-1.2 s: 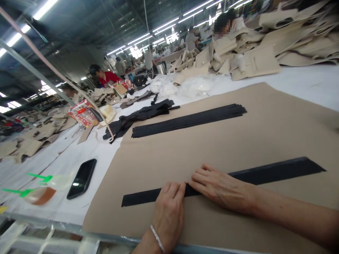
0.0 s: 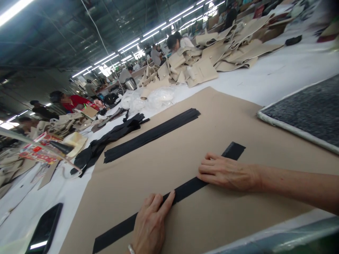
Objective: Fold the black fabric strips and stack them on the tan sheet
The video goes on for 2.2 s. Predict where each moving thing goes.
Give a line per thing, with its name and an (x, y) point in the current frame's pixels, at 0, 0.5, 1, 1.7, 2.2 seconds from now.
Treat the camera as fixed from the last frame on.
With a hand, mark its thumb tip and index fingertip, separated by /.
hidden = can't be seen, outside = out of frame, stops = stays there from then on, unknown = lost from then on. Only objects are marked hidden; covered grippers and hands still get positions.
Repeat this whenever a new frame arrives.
black fabric strip: (181, 192) (184, 192) (182, 196) (188, 191) (189, 191)
left hand: (159, 208)/(174, 191) (163, 201)/(177, 188) (210, 185)/(219, 169) (210, 181)/(223, 165) (216, 181)/(226, 164)
right hand: (206, 177)/(205, 181) (227, 167)/(224, 171) (234, 163)/(235, 167) (255, 153)/(248, 156) (268, 146)/(246, 144)

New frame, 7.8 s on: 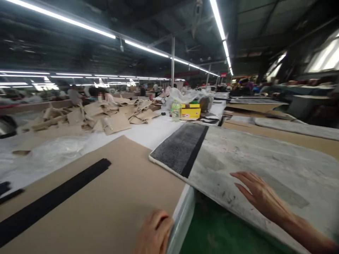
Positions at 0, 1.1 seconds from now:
left hand: (172, 227)/(178, 227) (166, 199)/(175, 185)
right hand: (244, 189)/(238, 179) (228, 217)/(216, 200)

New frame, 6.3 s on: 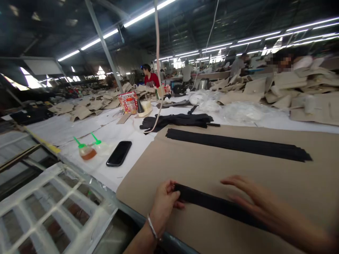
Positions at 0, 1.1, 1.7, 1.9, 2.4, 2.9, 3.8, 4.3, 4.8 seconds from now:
black fabric strip: (244, 214) (236, 204) (233, 203) (232, 202) (228, 201) (226, 200) (253, 207) (257, 209) (272, 214)
left hand: (184, 191)/(180, 186) (172, 200)/(177, 190) (172, 199)/(176, 189) (172, 199)/(176, 189) (170, 197)/(176, 189) (169, 197)/(175, 189) (170, 195)/(180, 188) (172, 194)/(185, 187) (176, 194)/(192, 187)
right hand: (219, 194)/(211, 183) (183, 186)/(177, 186) (185, 187)/(175, 187) (186, 190)/(175, 188) (186, 191)/(174, 187) (185, 192)/(173, 189) (192, 191)/(189, 194) (198, 195)/(194, 195) (215, 201)/(210, 201)

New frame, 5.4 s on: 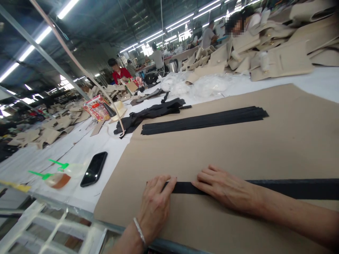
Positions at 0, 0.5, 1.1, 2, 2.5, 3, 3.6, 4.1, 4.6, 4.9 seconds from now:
black fabric strip: (254, 187) (262, 188) (260, 191) (261, 195) (258, 194) (258, 204) (259, 204) (269, 205) (275, 206) (276, 204)
left hand: (165, 190)/(178, 181) (183, 195)/(193, 184) (180, 195)/(201, 183) (239, 202)/(254, 187) (235, 201)/(263, 190) (313, 211)/(328, 204) (314, 207)/(333, 197) (320, 211)/outside (336, 212)/outside outside
right hand: (205, 188)/(197, 189) (209, 188)/(210, 191) (242, 192)/(236, 195) (290, 198)/(279, 198) outside/(318, 201) outside outside outside outside outside

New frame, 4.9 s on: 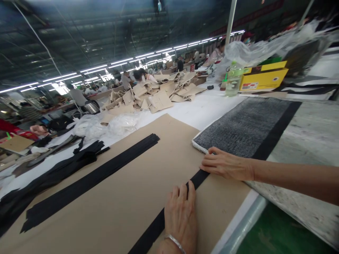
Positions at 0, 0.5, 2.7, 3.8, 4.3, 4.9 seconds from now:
black fabric strip: (160, 222) (158, 225) (99, 174) hidden hidden hidden
black fabric strip: (279, 129) (279, 129) (279, 129) (279, 129) (295, 136) (300, 134)
left hand: (185, 199)/(191, 182) (183, 203)/(186, 184) (29, 223)/(27, 223) unknown
right hand: (209, 169)/(203, 171) (211, 174)/(190, 170) (142, 151)/(143, 151) (232, 159)/(231, 161) (257, 173)/(247, 173) (252, 169)/(254, 175)

